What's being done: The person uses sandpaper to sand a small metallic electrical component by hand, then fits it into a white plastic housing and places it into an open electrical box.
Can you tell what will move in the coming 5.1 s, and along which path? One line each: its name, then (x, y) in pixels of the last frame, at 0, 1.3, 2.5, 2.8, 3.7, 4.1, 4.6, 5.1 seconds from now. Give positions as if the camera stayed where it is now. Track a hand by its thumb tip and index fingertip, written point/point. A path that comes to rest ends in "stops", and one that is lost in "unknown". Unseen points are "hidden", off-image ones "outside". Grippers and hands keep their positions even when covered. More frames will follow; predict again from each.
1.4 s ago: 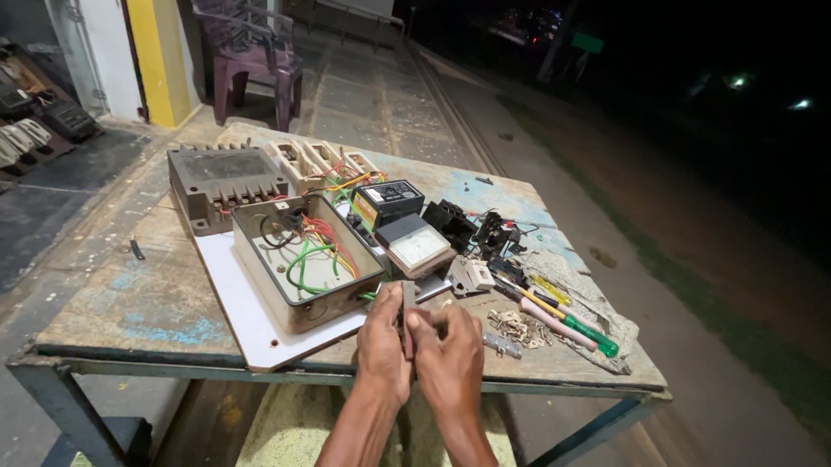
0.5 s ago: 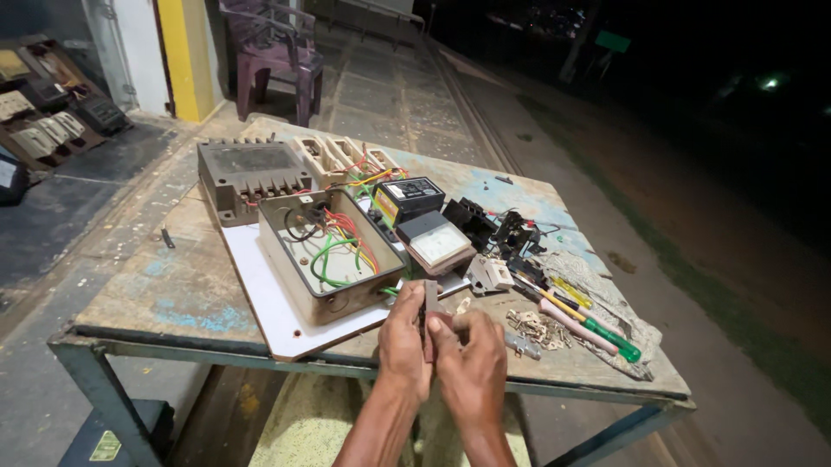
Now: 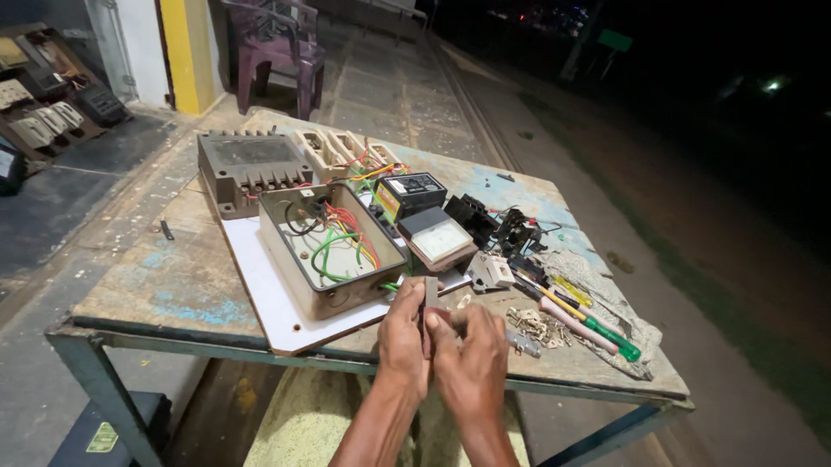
small grey metal component: (430, 301) (429, 305) (427, 300) (419, 325) (427, 326) (428, 326) (429, 330) (433, 338)
reddish sandpaper piece: (431, 330) (433, 320) (429, 319) (424, 305) (433, 296) (433, 301) (434, 305) (435, 310)
left hand: (416, 288)/(435, 286) (415, 291)/(435, 295) (406, 283)/(436, 301) (401, 287)/(430, 291) (402, 294)/(435, 289) (407, 287)/(447, 298) (411, 289)/(444, 301) (421, 291)/(437, 304)
right hand: (431, 316)/(452, 323) (436, 301)/(452, 314) (428, 309)/(443, 317) (429, 300)/(442, 309) (432, 286)/(449, 297) (434, 294)/(450, 306) (436, 299)/(452, 315) (439, 293)/(454, 304)

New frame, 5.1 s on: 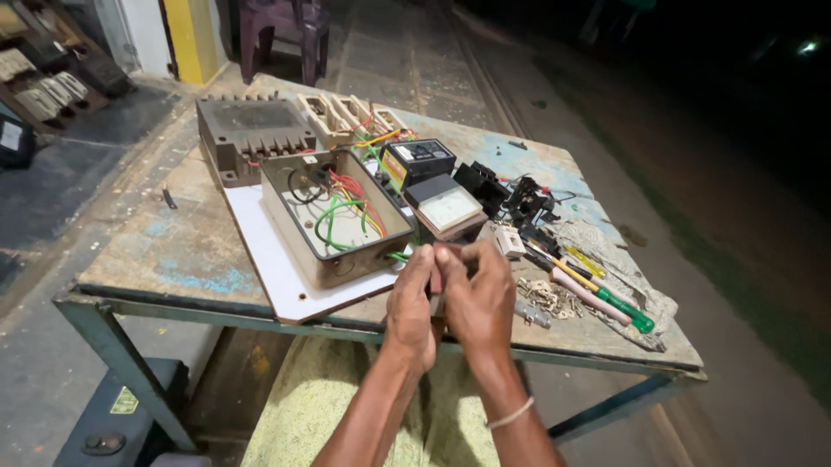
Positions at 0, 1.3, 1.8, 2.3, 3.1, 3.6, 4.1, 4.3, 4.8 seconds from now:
small grey metal component: (436, 296) (434, 256) (435, 272) (438, 262) (439, 274) (436, 269) (435, 271) (435, 277) (443, 281)
reddish sandpaper piece: (439, 267) (433, 283) (486, 242) (489, 272) (465, 290) (453, 295) (439, 304) (453, 309) (456, 302)
left hand: (424, 248)/(440, 261) (415, 241)/(446, 252) (422, 248)/(446, 249) (428, 237)/(441, 241) (425, 244)/(442, 241) (423, 245)/(437, 242) (422, 248)/(437, 248) (424, 246)/(439, 251) (436, 248)/(456, 254)
right hand: (443, 250)/(458, 261) (438, 257)/(455, 270) (491, 219)/(493, 237) (508, 277)/(491, 264) (468, 296)/(468, 278) (453, 304)/(447, 282) (437, 308)/(450, 280) (456, 303)/(456, 299) (458, 299)/(456, 293)

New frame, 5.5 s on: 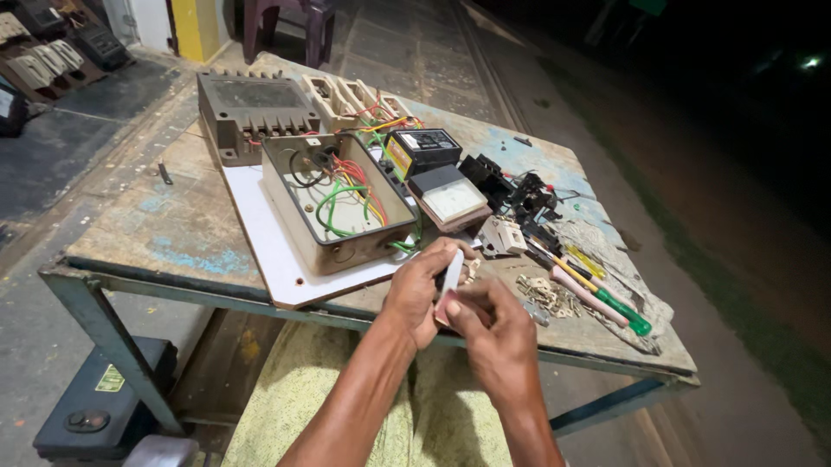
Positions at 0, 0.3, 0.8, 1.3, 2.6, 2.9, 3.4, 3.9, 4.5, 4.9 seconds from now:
left hand: (450, 245)/(467, 254) (448, 246)/(463, 251) (447, 245)/(462, 254) (444, 251)/(458, 256) (439, 245)/(451, 247) (441, 246)/(452, 250) (437, 246)/(449, 250) (437, 246)/(451, 251) (435, 251)/(442, 256) (436, 251)/(442, 257)

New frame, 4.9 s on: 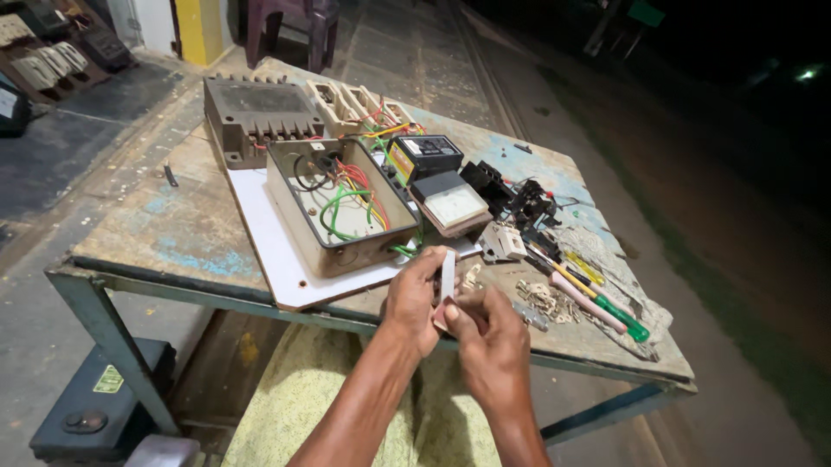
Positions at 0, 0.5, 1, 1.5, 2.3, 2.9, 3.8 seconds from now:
small grey metal component: (447, 279) (450, 276) (449, 283) (451, 285) (450, 294) (450, 295) (458, 273)
reddish sandpaper piece: (441, 315) (449, 304) (454, 292) (455, 286) (454, 276) (452, 280) (453, 295)
left hand: (438, 253)/(444, 259) (437, 251)/(451, 259) (443, 251)/(448, 261) (447, 255)/(455, 267) (432, 238)/(461, 263) (433, 232)/(464, 261) (425, 241)/(448, 240)
right hand: (452, 307)/(454, 302) (457, 297)/(459, 297) (459, 285)/(463, 282) (462, 282)/(464, 282) (463, 273)/(464, 272) (462, 274)/(464, 274) (462, 286)/(464, 287)

